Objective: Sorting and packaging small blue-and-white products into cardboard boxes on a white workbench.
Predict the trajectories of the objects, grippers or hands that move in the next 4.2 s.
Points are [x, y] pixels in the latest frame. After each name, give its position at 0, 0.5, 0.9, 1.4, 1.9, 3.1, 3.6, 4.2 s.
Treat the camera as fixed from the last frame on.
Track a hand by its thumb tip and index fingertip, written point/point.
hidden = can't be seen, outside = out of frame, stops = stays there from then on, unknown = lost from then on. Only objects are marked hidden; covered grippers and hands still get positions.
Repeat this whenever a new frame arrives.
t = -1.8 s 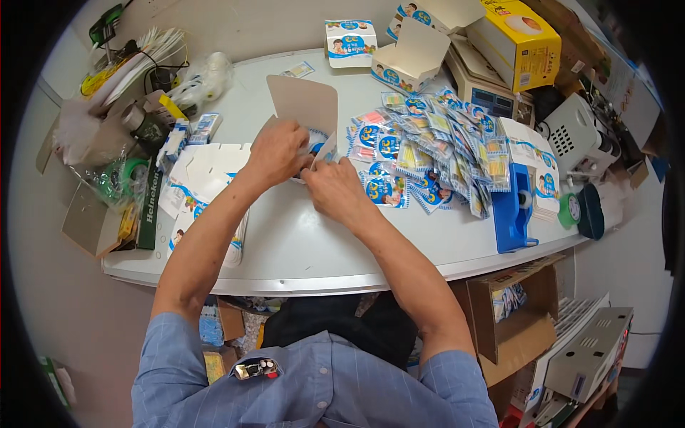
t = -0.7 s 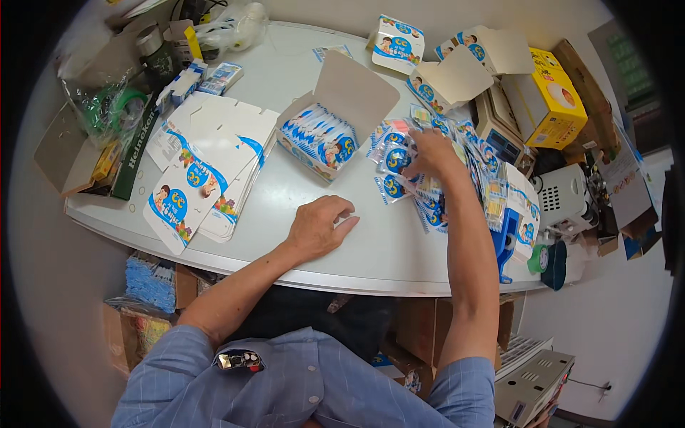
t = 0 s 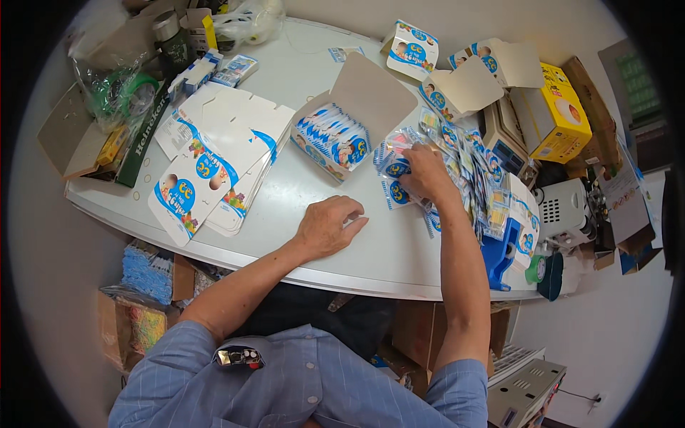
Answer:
bunch of blue-and-white sachets: [398, 165] [394, 156] [395, 148] [407, 197] [378, 220] [368, 250] [363, 246] [380, 247]
left hand: [364, 221]/[358, 217] [363, 223]/[358, 220] [364, 222]/[359, 219] [380, 213]/[369, 180] [352, 216]/[348, 197] [355, 254]/[345, 215] [343, 252]/[347, 216] [346, 221]/[347, 210]
right hand: [407, 180]/[405, 153] [404, 174]/[392, 128] [405, 164]/[394, 143] [406, 198]/[407, 187] [380, 219]/[399, 188] [360, 257]/[364, 245] [362, 250]/[365, 232] [394, 248]/[402, 228]

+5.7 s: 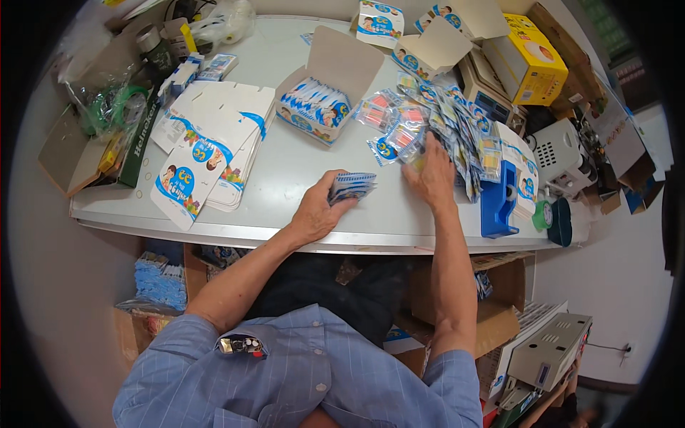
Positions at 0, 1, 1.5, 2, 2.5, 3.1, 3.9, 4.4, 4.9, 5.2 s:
left hand: [353, 202]/[346, 177] [355, 204]/[349, 179] [356, 212]/[356, 191] [348, 218]/[339, 158] [357, 212]/[348, 175] [359, 214]/[352, 182] [353, 214]/[337, 161] [357, 215]/[344, 181] stops
right hand: [407, 169]/[432, 135] [401, 152]/[403, 129] [411, 156]/[414, 141] [375, 175]/[354, 150] [395, 154]/[375, 134] [375, 123]/[369, 104] [380, 167]/[340, 161] [409, 134]/[405, 103] [419, 117]/[419, 104] [416, 125]/[411, 109]

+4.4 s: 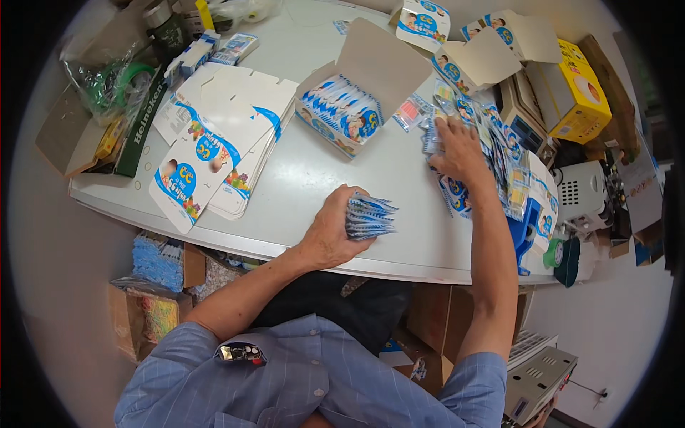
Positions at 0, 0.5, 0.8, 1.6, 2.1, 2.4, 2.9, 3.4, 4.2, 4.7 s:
clear sachet with pink contents: [410, 111] [410, 111] [410, 111] [410, 111] [405, 113] [476, 86] hidden hidden hidden hidden
left hand: [372, 237]/[363, 198] [374, 237]/[367, 195] [371, 241]/[368, 199] [370, 235]/[364, 180] [375, 240]/[366, 189] [376, 237]/[368, 188] [377, 238]/[369, 191] [376, 238]/[369, 190] [376, 238]/[371, 190] [376, 242]/[367, 169]
right hand: [440, 151]/[441, 117] [455, 137]/[457, 121] [453, 151]/[449, 130] [399, 176]/[374, 154] [408, 106]/[412, 98] [475, 87]/[473, 82] [455, 124]/[450, 107] [449, 126]/[447, 107] [438, 116]/[438, 99] [411, 204]/[408, 175]

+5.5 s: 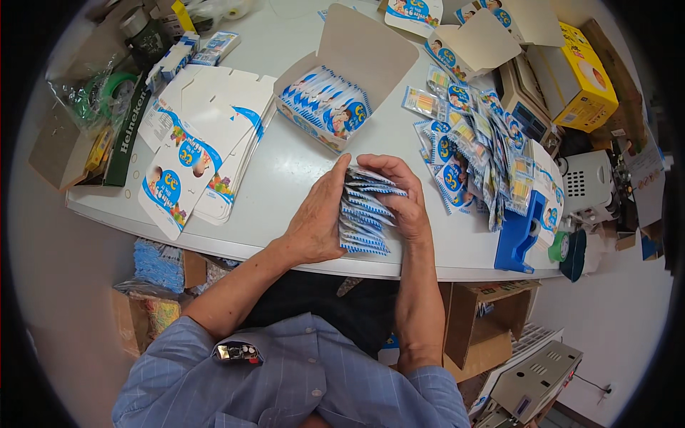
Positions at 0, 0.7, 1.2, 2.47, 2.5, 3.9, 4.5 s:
blue-and-white cardboard product box: [332, 93] [332, 93] [332, 93] [339, 99] [340, 98] [353, 132] [357, 137]
bunch of blue-and-white sachets: [366, 211] [364, 206] [373, 197] [347, 85] [347, 86] [349, 130] [350, 136]
left hand: [362, 242]/[343, 154] [366, 239]/[360, 168] [370, 236]/[365, 170] [344, 119]/[311, 64] [346, 121]/[312, 61] [385, 163]/[380, 134] [375, 160]/[371, 128]
right hand: [385, 201]/[367, 161] [374, 200]/[369, 152] [390, 184]/[376, 144] [365, 145]/[357, 130] [366, 145]/[358, 130] [382, 167]/[401, 142] [372, 162]/[388, 141]

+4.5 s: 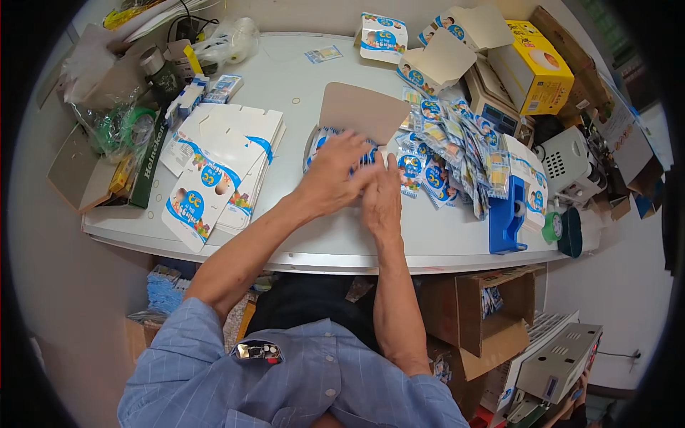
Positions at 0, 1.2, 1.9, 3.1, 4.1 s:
blue-and-white cardboard product box: [350, 150] [351, 197] [354, 205] [359, 199] [357, 194]
left hand: [367, 165]/[361, 142] [327, 166]/[333, 158] [334, 216]/[348, 195] [334, 239]/[348, 219] [339, 225]/[349, 210]
right hand: [366, 171]/[377, 153] [391, 189]/[386, 174] [373, 208]/[377, 196] [361, 238]/[358, 224] [368, 232]/[365, 219]

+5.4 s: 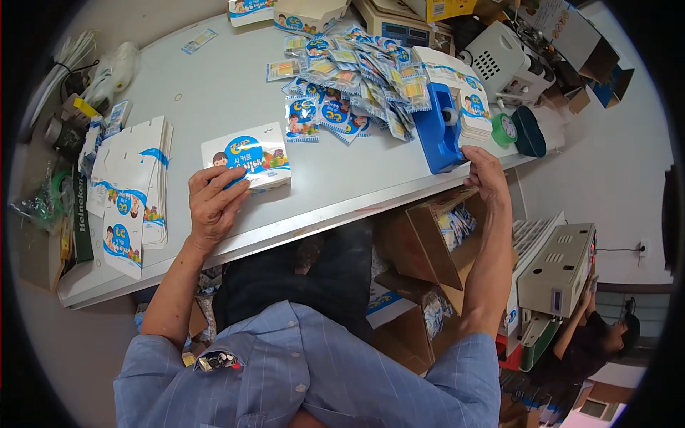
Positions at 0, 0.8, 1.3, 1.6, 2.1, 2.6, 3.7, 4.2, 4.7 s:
blue-and-white cardboard product box: [247, 160] [246, 156] [250, 158] [248, 157] [251, 156] [237, 165] [375, 327] [358, 300] hidden
piece of clear tape: [462, 150] [446, 171] [267, 187] [261, 189] [265, 185] hidden hidden hidden hidden
left hand: [246, 194]/[247, 183] [248, 189]/[245, 171] [256, 193]/[230, 156] [253, 195]/[244, 164] [256, 195]/[256, 178] [242, 199]/[223, 165] [228, 161]/[222, 145] [220, 161]/[215, 146] [240, 178]/[236, 166]
right hand: [466, 146]/[461, 149] [456, 177]/[446, 176] [274, 190]/[265, 192] [268, 189]/[260, 192] [268, 191]/[262, 194] [258, 183]/[222, 135] [360, 332]/[388, 318] [345, 307]/[358, 299] [360, 321]/[358, 324]

